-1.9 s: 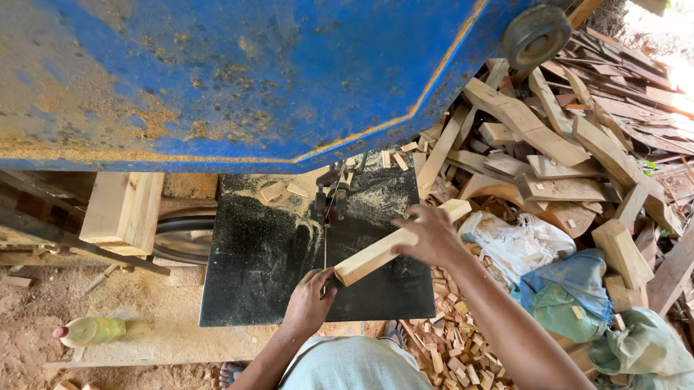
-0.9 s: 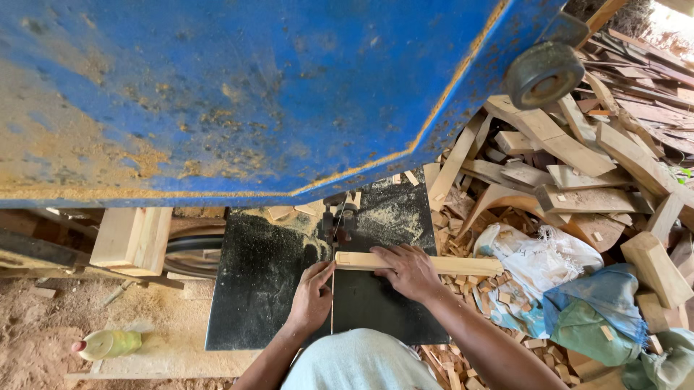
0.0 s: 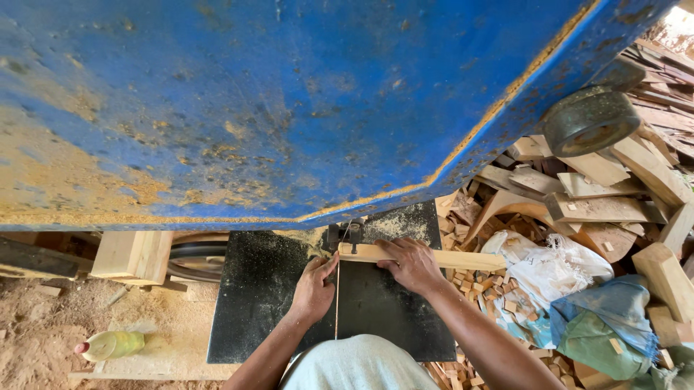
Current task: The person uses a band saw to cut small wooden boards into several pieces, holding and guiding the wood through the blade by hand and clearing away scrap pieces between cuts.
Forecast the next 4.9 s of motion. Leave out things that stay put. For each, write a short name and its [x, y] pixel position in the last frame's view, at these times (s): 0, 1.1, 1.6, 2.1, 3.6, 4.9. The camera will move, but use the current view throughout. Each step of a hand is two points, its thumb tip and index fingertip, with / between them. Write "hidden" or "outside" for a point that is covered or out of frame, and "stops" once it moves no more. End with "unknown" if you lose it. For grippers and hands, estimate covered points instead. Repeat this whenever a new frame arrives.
long pale wooden board: [422, 258] [419, 252] [419, 250] [438, 264] [382, 233] [521, 233]
left hand: [324, 284]/[335, 252] [323, 269]/[337, 243] [318, 261]/[328, 241] [285, 270]/[307, 237] [261, 328]/[262, 299] [256, 322]/[265, 303]
right hand: [378, 261]/[378, 240] [375, 253]/[376, 232] [374, 251]/[376, 231] [397, 241]/[403, 211] [390, 239]/[384, 219] [502, 255]/[511, 268]

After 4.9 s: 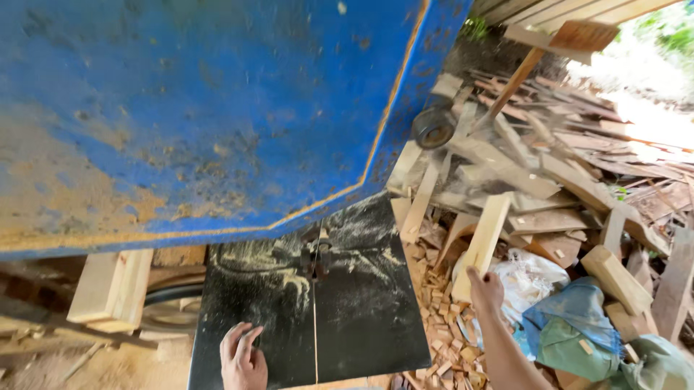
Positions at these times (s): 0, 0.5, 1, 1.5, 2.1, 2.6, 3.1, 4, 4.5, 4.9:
long pale wooden board: [483, 247] [394, 298] [388, 296] [346, 366] [314, 368] [318, 348] [320, 347] [322, 343] stops
left hand: [248, 356]/[257, 336] [341, 372]/[353, 350] [369, 378]/[360, 335] outside outside outside/[301, 389] outside/[303, 386] outside/[304, 386] outside/[304, 383] outside/[305, 380]
right hand: [470, 268]/[481, 280] [386, 347]/[411, 312] [395, 320]/[397, 306] [345, 359]/[369, 320] [297, 360]/[331, 312] [304, 343]/[331, 299] [306, 341]/[333, 298] [307, 337]/[334, 295] stops

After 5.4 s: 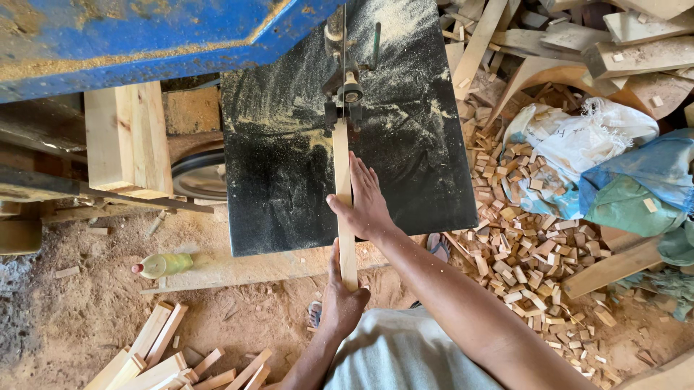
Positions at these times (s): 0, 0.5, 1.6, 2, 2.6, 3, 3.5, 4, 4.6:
long pale wooden board: [345, 204] [345, 214] [351, 208] [352, 204] [350, 202] [350, 203] [349, 202] [350, 203] [258, 195]
left hand: [359, 291]/[330, 242] [362, 308]/[333, 255] [369, 298]/[339, 246] [370, 293]/[342, 245] [367, 291]/[338, 242] [367, 290]/[336, 239] [365, 288]/[336, 237] [364, 291]/[336, 241] [202, 233]/[205, 208]
right hand: [329, 198]/[354, 153] [331, 210]/[357, 166] [337, 202]/[362, 158] [340, 200]/[364, 154] [337, 196]/[361, 152] [337, 196]/[361, 151] [336, 195]/[360, 150] [335, 195]/[361, 151] [379, 211]/[390, 184]

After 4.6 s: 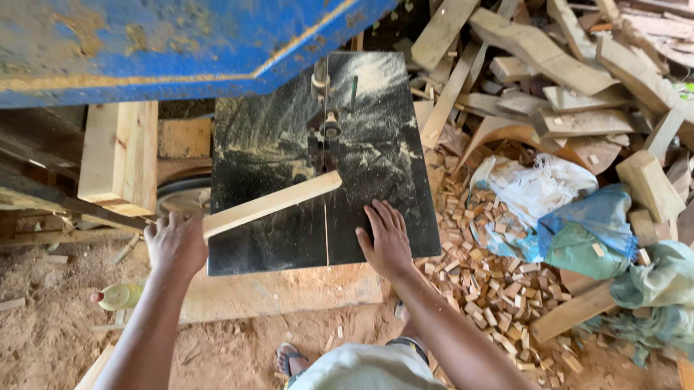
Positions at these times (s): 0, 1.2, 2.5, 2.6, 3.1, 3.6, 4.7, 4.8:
long pale wooden board: [249, 211] [243, 163] [245, 163] [244, 162] [244, 163] [244, 161] [404, 223] [406, 218]
left hand: [194, 243]/[199, 221] [294, 172]/[288, 156] [296, 172]/[288, 158] [296, 170]/[288, 156] [295, 171]/[288, 156] [295, 169]/[286, 154] [345, 240]/[354, 227] [324, 218]/[326, 210]
right hand: [360, 229]/[370, 206] [364, 220]/[371, 200] [364, 220]/[371, 200] [365, 220]/[371, 200] [365, 220]/[371, 200] [365, 220]/[372, 199] [365, 208]/[357, 177] [359, 206]/[361, 179]

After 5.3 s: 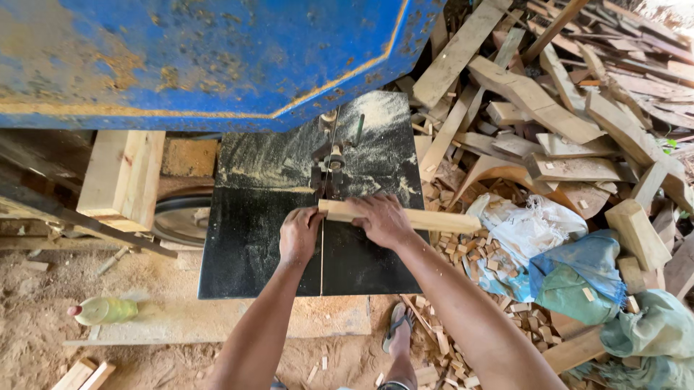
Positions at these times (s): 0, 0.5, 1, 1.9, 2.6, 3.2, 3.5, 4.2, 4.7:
long pale wooden board: [399, 218] [394, 202] [393, 203] [394, 202] [417, 273] [380, 263] [382, 282] [300, 277] [308, 258]
left hand: [320, 212]/[317, 209] [319, 204]/[315, 201] [319, 202]/[315, 199] [318, 199]/[313, 195] [292, 258]/[292, 252] [332, 330]/[332, 300] [306, 284]/[305, 264] [297, 370]/[275, 317] [294, 351]/[284, 298]
right hand: [352, 219]/[348, 196] [351, 209]/[346, 189] [351, 207]/[347, 188] [351, 207]/[347, 187] [367, 260]/[362, 232] [407, 211]/[428, 194] [375, 300]/[377, 264] [282, 281]/[320, 235] [293, 260]/[328, 222]

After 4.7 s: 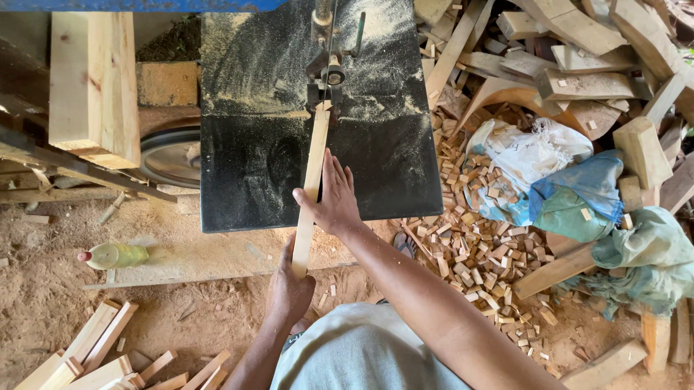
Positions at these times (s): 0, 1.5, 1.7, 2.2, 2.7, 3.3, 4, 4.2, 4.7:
long pale wooden board: [311, 191] [315, 185] [315, 185] [315, 184] [315, 184] [314, 185] [343, 196] [365, 182] [350, 188]
left hand: [305, 282]/[290, 233] [312, 275]/[296, 227] [312, 274]/[297, 224] [311, 273]/[297, 226] [312, 271]/[297, 224] [311, 271]/[297, 223] [347, 279]/[322, 233] [367, 266]/[339, 219] [393, 268]/[346, 227]
right hand: [296, 192]/[330, 151] [302, 184]/[332, 144] [301, 183]/[332, 143] [300, 182]/[332, 141] [300, 181]/[331, 140] [300, 180]/[330, 139] [326, 191]/[354, 147] [354, 169]/[390, 138] [339, 199]/[366, 153]

